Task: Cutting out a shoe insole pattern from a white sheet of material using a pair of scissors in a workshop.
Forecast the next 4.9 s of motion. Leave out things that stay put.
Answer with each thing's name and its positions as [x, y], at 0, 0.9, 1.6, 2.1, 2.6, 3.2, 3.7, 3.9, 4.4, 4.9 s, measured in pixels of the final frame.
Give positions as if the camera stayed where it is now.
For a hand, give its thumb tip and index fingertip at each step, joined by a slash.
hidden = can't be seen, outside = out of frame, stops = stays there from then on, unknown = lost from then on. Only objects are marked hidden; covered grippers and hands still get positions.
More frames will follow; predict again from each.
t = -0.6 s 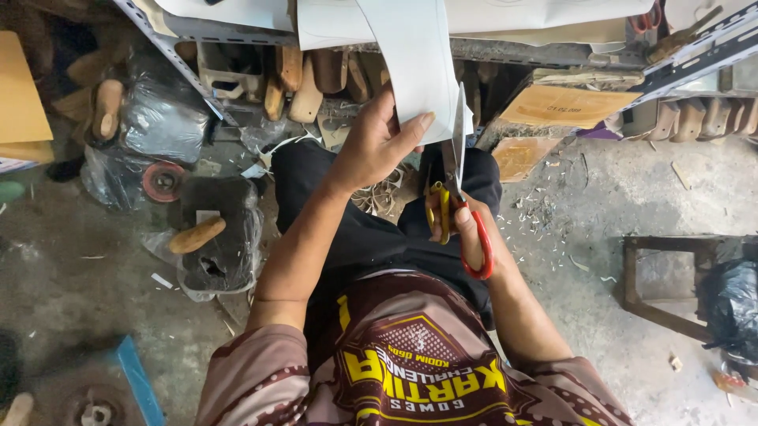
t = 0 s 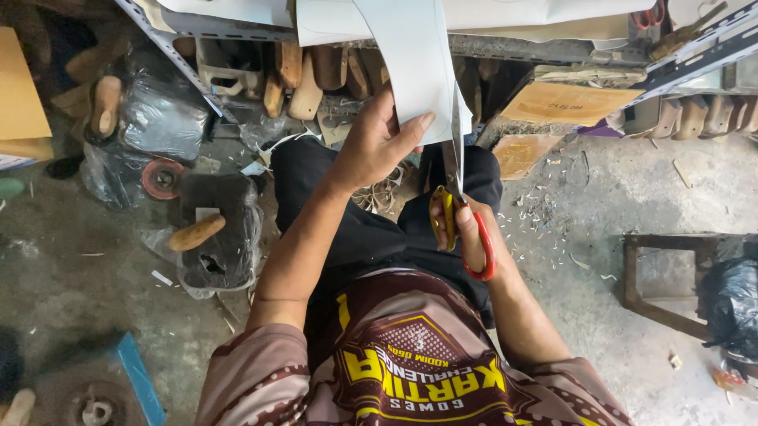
white insole pattern sheet: [413, 41] [410, 44] [424, 61] [419, 61] [417, 63] [420, 79] [431, 93] [431, 91] [427, 95] [423, 105]
scissors with red and yellow handles: [458, 195] [460, 197] [462, 200] [461, 199] [460, 197] [462, 199] [470, 206] stops
left hand: [429, 123]/[429, 97] [427, 122]/[425, 107] [434, 104]/[425, 99] [430, 103]/[427, 81] [427, 104]/[424, 81] [432, 120]/[420, 96] [445, 129]/[433, 80] [445, 131]/[436, 90] [447, 141]/[433, 93] [426, 110]/[416, 122]
right hand: [464, 207]/[433, 217] [458, 209]/[434, 225] [469, 220]/[432, 214] [467, 217]/[435, 222] [458, 212]/[442, 232] [466, 216]/[435, 221] [463, 208]/[442, 222] [460, 204]/[450, 233] [449, 209]/[437, 225] [445, 217]/[442, 243]

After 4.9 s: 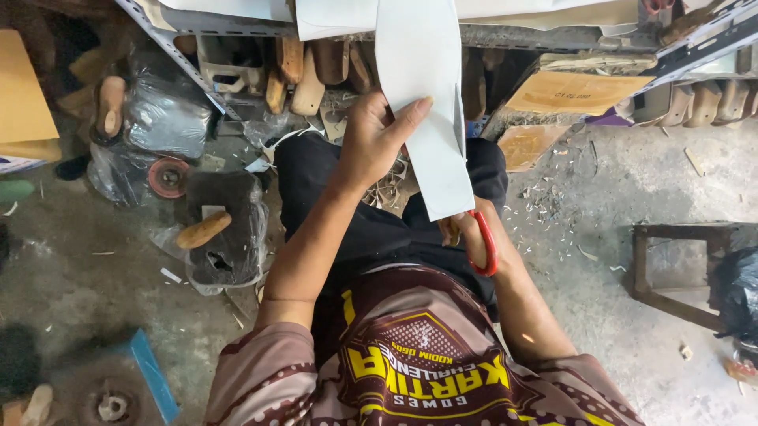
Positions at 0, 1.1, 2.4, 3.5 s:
white insole pattern sheet: [424, 99] [434, 120] [433, 143] [423, 156]
scissors with red and yellow handles: [470, 201] [470, 192] [469, 183] [468, 193]
left hand: [427, 104]/[418, 117] [437, 125]/[431, 143] [431, 108]/[424, 114] [435, 127]/[424, 149]
right hand: [448, 213]/[446, 239] [446, 220]/[439, 216] [447, 199]/[446, 212] [456, 204]/[460, 232]

